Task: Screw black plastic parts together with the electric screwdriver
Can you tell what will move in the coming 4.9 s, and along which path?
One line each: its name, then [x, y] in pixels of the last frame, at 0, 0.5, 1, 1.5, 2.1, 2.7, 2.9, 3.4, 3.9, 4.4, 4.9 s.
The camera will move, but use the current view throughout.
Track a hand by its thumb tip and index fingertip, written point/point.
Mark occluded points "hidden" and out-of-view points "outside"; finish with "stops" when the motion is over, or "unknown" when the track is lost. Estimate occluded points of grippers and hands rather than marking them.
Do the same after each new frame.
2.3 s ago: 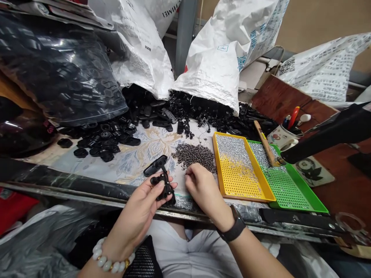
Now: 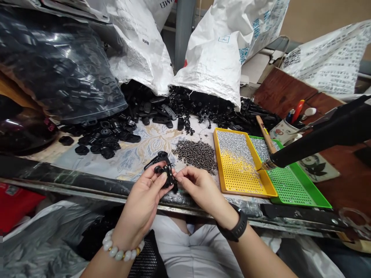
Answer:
black plastic frame with knobs: [168, 175] [169, 175] [171, 175] [182, 185] [200, 175] [194, 174] [192, 172] stops
black oblong plastic shell: [156, 161] [156, 161] [156, 161] [156, 161] [163, 162] [177, 174] [177, 173] [176, 172] [176, 172] [178, 172] [182, 175]
left hand: [168, 170]/[166, 163] [169, 169]/[165, 165] [171, 170]/[168, 166] [175, 175]/[167, 154] [168, 163]/[167, 160] [177, 167]/[173, 152] [177, 167]/[172, 152] [179, 168]/[172, 152] [178, 167]/[172, 151] [182, 171]/[176, 155] [186, 178]/[182, 163]
right hand: [177, 177]/[177, 183] [180, 179]/[175, 184] [184, 178]/[178, 181] [183, 182]/[184, 191] [197, 168]/[198, 170] [190, 173]/[188, 172] [189, 173]/[186, 170] [188, 174]/[188, 175] stops

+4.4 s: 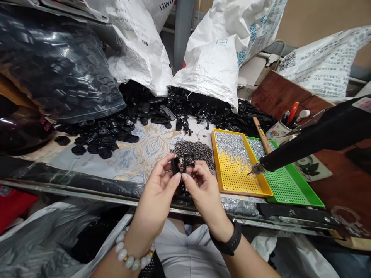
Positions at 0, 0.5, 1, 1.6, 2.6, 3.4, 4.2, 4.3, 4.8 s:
black plastic frame with knobs: [185, 171] [188, 172] [187, 173] [184, 177] [188, 177] [176, 178] [176, 178] [177, 178] [175, 174]
left hand: [180, 171]/[174, 155] [184, 178]/[180, 163] [184, 178]/[180, 163] [178, 171]/[179, 156] [181, 168]/[181, 156] [181, 168]/[174, 160] [184, 170]/[173, 162] [185, 170]/[174, 161] [177, 168]/[174, 160]
right hand: [184, 175]/[186, 177] [186, 173]/[188, 177] [186, 173]/[188, 176] [184, 171]/[190, 173] [186, 169]/[192, 172] [248, 126]/[244, 127] unknown

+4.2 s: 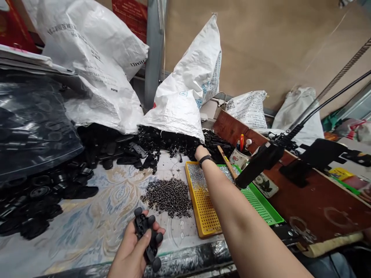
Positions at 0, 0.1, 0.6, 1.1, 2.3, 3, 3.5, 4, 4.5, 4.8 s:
black plastic frame with knobs: [149, 239] [150, 238] [146, 234] [157, 276] [151, 247] [149, 236] [151, 223] [164, 227] [195, 251] [194, 250]
black oblong plastic cover: hidden hidden [172, 180] [156, 257] [145, 244] [150, 233] [150, 234] [163, 237] [190, 246] [190, 246]
black electric screwdriver: [260, 164] [260, 164] [260, 164] [260, 164] [260, 164] [260, 164] [260, 164] [260, 164] [253, 165] [239, 168]
left hand: [158, 224]/[145, 214] [159, 223]/[145, 213] [149, 225]/[146, 214] [151, 252]/[157, 226] [157, 232]/[152, 213] [145, 220]/[152, 218] [144, 221]/[145, 213] [164, 228]/[160, 221] [196, 230]/[189, 227] [194, 229]/[190, 227]

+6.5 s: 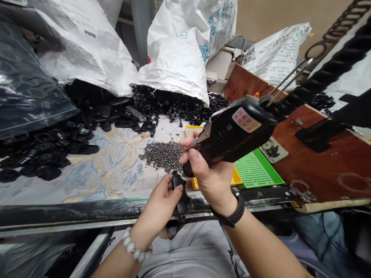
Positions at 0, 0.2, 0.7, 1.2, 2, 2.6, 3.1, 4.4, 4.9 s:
black electric screwdriver: [229, 137] [231, 137] [235, 138] [232, 137] [232, 141] [230, 141] [230, 147] [232, 127] [232, 127]
right hand: [189, 152]/[188, 144] [187, 154]/[188, 145] [193, 151]/[192, 144] [191, 149]/[190, 142] [191, 152]/[195, 140] [192, 153]/[189, 149] [193, 154]/[198, 143] [218, 124]/[215, 127] [217, 126]/[217, 127]

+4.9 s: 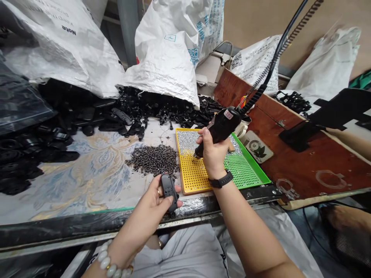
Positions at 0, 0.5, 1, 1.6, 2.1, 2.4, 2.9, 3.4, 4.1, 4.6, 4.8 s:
black plastic frame with knobs: [172, 197] [169, 199] [168, 199] [172, 196] [170, 194] [170, 195] [163, 194] [162, 194] [162, 192] [153, 188] outside
black oblong plastic shell: [169, 192] [167, 191] [164, 189] [170, 192] [168, 190] [168, 191] [160, 188] [159, 188] [159, 187] [151, 186] outside
black electric screwdriver: [219, 130] [212, 147] [196, 161] [242, 127] [224, 133] [224, 132] [215, 150] [213, 152] [208, 174] hidden [215, 161]
left hand: [175, 193]/[171, 180] [177, 193]/[175, 178] [175, 195]/[176, 178] [179, 192]/[172, 178] [178, 191]/[172, 176] [177, 192]/[172, 177] [165, 194]/[167, 174] [162, 192]/[165, 176] [170, 190]/[165, 174] [159, 190]/[154, 171] [39, 181]/outside
right hand: [205, 129]/[205, 130] [192, 150]/[190, 141] [162, 169]/[165, 166] [218, 126]/[213, 128] [208, 132]/[203, 135] [210, 131]/[211, 128] [203, 149]/[200, 139] [202, 152]/[201, 140] [181, 181]/[187, 161] [223, 171]/[224, 136] unknown

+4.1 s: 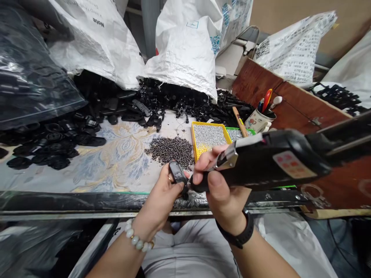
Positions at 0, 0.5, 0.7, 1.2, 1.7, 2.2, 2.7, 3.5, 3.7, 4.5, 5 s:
black plastic frame with knobs: [181, 181] [172, 176] [47, 162] [98, 168] [165, 177] [170, 174] [170, 172] [173, 174] [174, 174] [190, 182] [189, 181]
black oblong plastic shell: [178, 176] [171, 174] [44, 160] [98, 165] [162, 173] [168, 172] [168, 170] [172, 171] [173, 171] [189, 178] [188, 176]
black electric screwdriver: [261, 162] hidden [264, 150] [273, 110] [273, 110] [273, 110] [273, 110] [273, 110] [273, 110] [303, 124] [281, 128]
black round plastic socket: hidden hidden hidden [120, 166] [173, 174] [178, 174] [178, 174] [181, 174] [182, 175] [194, 185] [192, 182]
left hand: [188, 180]/[184, 164] [179, 179]/[174, 160] [81, 159]/[42, 143] [114, 168]/[95, 147] [170, 180]/[158, 155] [174, 186]/[157, 155] [174, 187]/[158, 155] [177, 185]/[162, 157] [178, 186]/[162, 156] [202, 184]/[189, 169] [202, 183]/[188, 170]
right hand: [210, 171]/[216, 151] [274, 162]/[270, 124] unknown

